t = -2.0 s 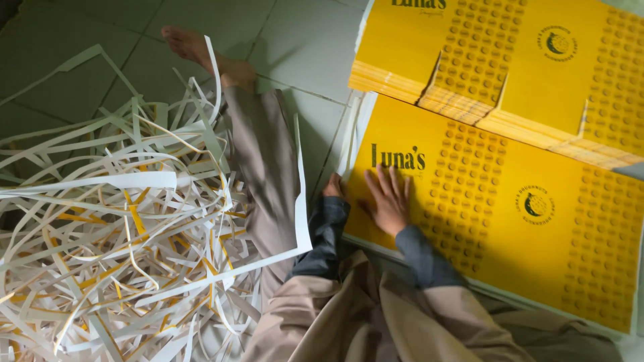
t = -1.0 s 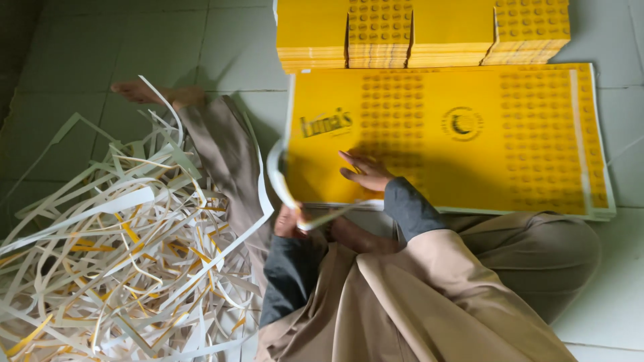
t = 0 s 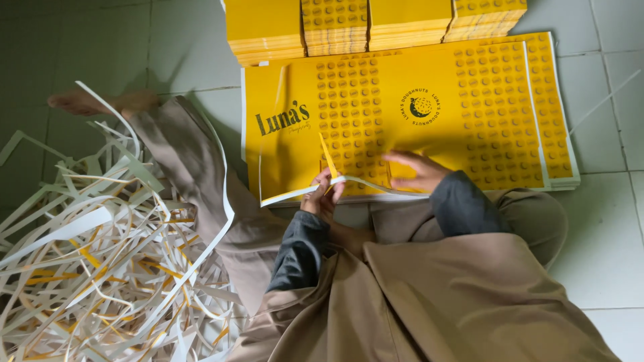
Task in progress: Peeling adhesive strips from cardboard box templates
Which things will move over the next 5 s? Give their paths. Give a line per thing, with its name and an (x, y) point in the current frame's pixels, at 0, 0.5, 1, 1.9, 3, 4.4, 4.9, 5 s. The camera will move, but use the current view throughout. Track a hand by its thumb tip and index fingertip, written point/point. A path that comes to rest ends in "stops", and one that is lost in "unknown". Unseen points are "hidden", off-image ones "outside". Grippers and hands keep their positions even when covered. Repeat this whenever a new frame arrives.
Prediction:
yellow cardboard box template: (394, 123) (394, 123) (394, 123) (399, 108) (400, 101) (380, 134) (383, 122) (378, 127)
white paper edge strip: (327, 184) (337, 155) (375, 129) (407, 136) (417, 143) (211, 166) (79, 334) (106, 300)
left hand: (326, 178)/(331, 170) (323, 154)/(326, 143) (303, 130)/(303, 116) (410, 161)/(404, 135) (411, 160)/(406, 134) (241, 176)/(237, 170) (189, 198)/(194, 183) (248, 161)/(233, 151)
right hand: (387, 184)/(380, 158) (421, 166)/(422, 147) (505, 153)/(528, 134) (510, 122)/(529, 120) (559, 98)/(563, 101) (400, 178)/(393, 157) (530, 163)/(545, 157) (527, 165)/(541, 159)

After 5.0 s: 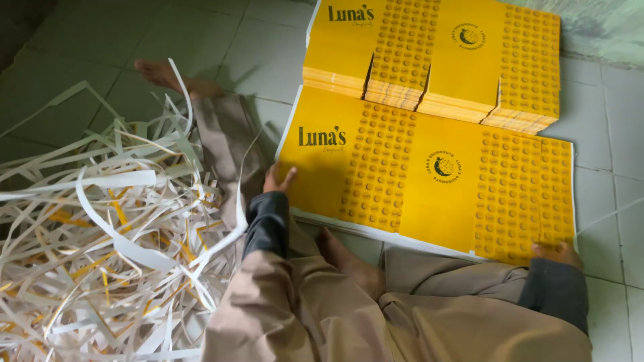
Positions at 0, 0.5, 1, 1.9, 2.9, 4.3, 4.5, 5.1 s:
yellow cardboard box template: (413, 173) (425, 173) (444, 107) (431, 41) (433, 56) stops
white paper edge strip: hidden hidden (285, 192) (285, 192) (285, 192) (319, 169) stops
left hand: (291, 169)/(278, 156) (282, 176)/(274, 165) (294, 97)/(286, 86) (320, 59)/(300, 49) (321, 188)/(302, 169) (314, 182)/(309, 179) (312, 181)/(309, 181) (309, 178)/(307, 178)
right hand: (533, 246)/(545, 245) (564, 238)/(569, 236) (590, 177)/(587, 171) (548, 91)/(572, 91) (363, 209)/(365, 188) (351, 223)/(352, 225) (346, 203)/(343, 196) (316, 181)/(318, 159)

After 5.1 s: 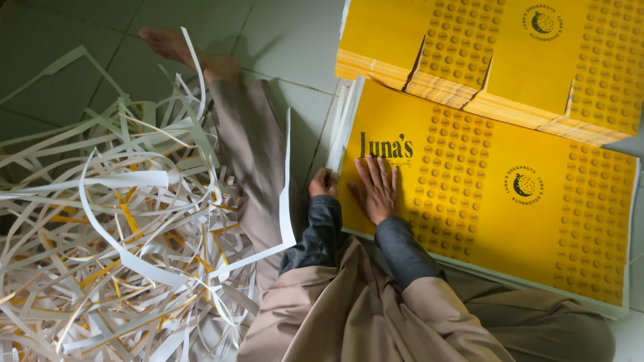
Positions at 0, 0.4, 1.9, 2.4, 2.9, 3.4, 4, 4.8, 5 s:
white paper edge strip: (337, 156) (333, 160) (368, 170) (447, 164) (494, 229) (499, 164) (538, 180) (539, 142) (565, 129)
left hand: (337, 174)/(334, 173) (331, 179)/(328, 180) (344, 149)/(350, 141) (333, 98)/(338, 87) (494, 210)/(482, 189) (498, 224)/(508, 201) (497, 223)/(506, 200) (498, 217)/(507, 194) (498, 216)/(507, 193)
right hand: (351, 185)/(356, 160) (355, 176)/(354, 147) (514, 261)/(503, 237) (553, 258)/(565, 242) (580, 279)/(596, 278) (611, 291)/(615, 298) (615, 310)/(630, 308) (611, 260)/(618, 260) (612, 259)/(616, 259)

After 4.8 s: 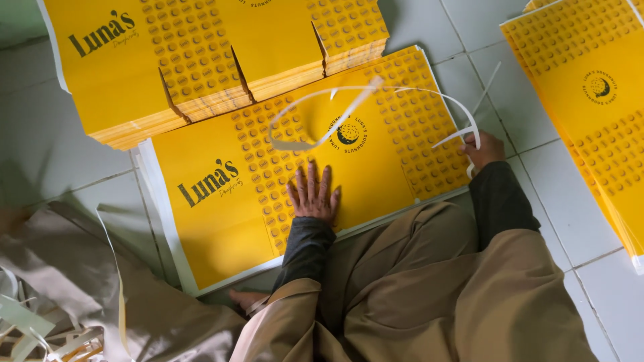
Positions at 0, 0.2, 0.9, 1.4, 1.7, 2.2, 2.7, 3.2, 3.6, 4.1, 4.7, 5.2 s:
yellow cardboard box template: (312, 163) (312, 163) (312, 163) (312, 156) (314, 155) (320, 182) (320, 182) (320, 182) (320, 182) (321, 173) (323, 174) (299, 187)
white paper edge strip: (347, 88) (358, 63) (356, 75) (362, 71) (333, 108) (397, 99) (337, 157) (208, 188) (15, 355) stops
left hand: (339, 190)/(329, 167) (339, 189)/(329, 166) (338, 189)/(328, 166) (337, 186)/(325, 166) (337, 187)/(325, 167) (340, 204)/(322, 182) (313, 214)/(313, 210) (245, 229)/(252, 225) outside (213, 251)/(186, 246) (204, 263)/(194, 257) (174, 278)/(161, 279)
right hand: (460, 148)/(466, 144) (462, 145)/(465, 143) (467, 140)/(470, 140) (531, 93)/(533, 87) (554, 90)/(560, 80) (407, 163)/(402, 156) (362, 193)/(367, 178) (317, 291)/(304, 279) (420, 170)/(428, 153) (433, 185)/(448, 173) (441, 182)/(463, 161) (438, 187)/(459, 171)

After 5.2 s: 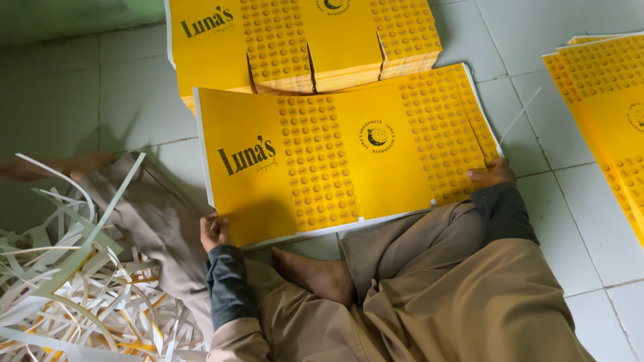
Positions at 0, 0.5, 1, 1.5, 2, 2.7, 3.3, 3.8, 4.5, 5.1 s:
yellow cardboard box template: (344, 156) (336, 107) (303, 25) (303, 12) (303, 10) (303, 47) stops
white paper edge strip: hidden hidden (234, 166) (234, 166) (234, 166) (234, 166) (239, 180) (235, 184) (238, 174) (232, 183)
left hand: (228, 215)/(218, 213) (191, 191)/(181, 187) (194, 116)/(184, 111) (195, 89)/(182, 79) (208, 85)/(184, 75) (262, 201)/(239, 187) (252, 203)/(243, 192) (239, 201)/(233, 195) (244, 198)/(244, 202) (252, 213)/(247, 213)
right hand: (467, 174)/(488, 165) (495, 130)/(504, 125) (438, 55)/(455, 45) (428, 38)/(442, 20) (422, 42)/(431, 24) (354, 145)/(352, 129) (273, 243)/(262, 223) (272, 235)/(268, 234) (248, 206)/(235, 186) (238, 168)/(235, 146)

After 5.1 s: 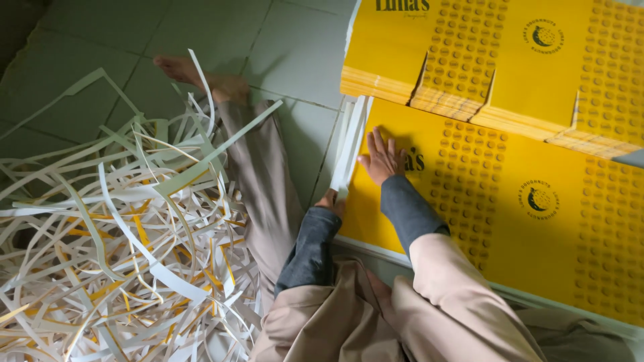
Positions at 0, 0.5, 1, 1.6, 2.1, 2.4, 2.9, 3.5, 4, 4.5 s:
white paper edge strip: (345, 166) (342, 176) (336, 193) (338, 199) (337, 202) (339, 202) (339, 198) (339, 202) (343, 218) (362, 231)
left hand: (345, 202)/(338, 199) (343, 210)/(330, 198) (349, 225)/(334, 201) (342, 222)/(334, 214) (329, 212)/(327, 220) (331, 219)/(331, 222) (336, 226)/(336, 212) (340, 228)/(333, 218) (352, 233)/(348, 233) (366, 232)/(364, 229)
right hand: (360, 155)/(367, 132) (367, 129)/(372, 107) (378, 252)/(374, 235) (378, 245)/(382, 244) (379, 247)/(382, 243) (380, 247)/(383, 240) (379, 248)/(382, 239) (379, 234)/(371, 225) (425, 266)/(429, 228) (448, 257)/(448, 251)

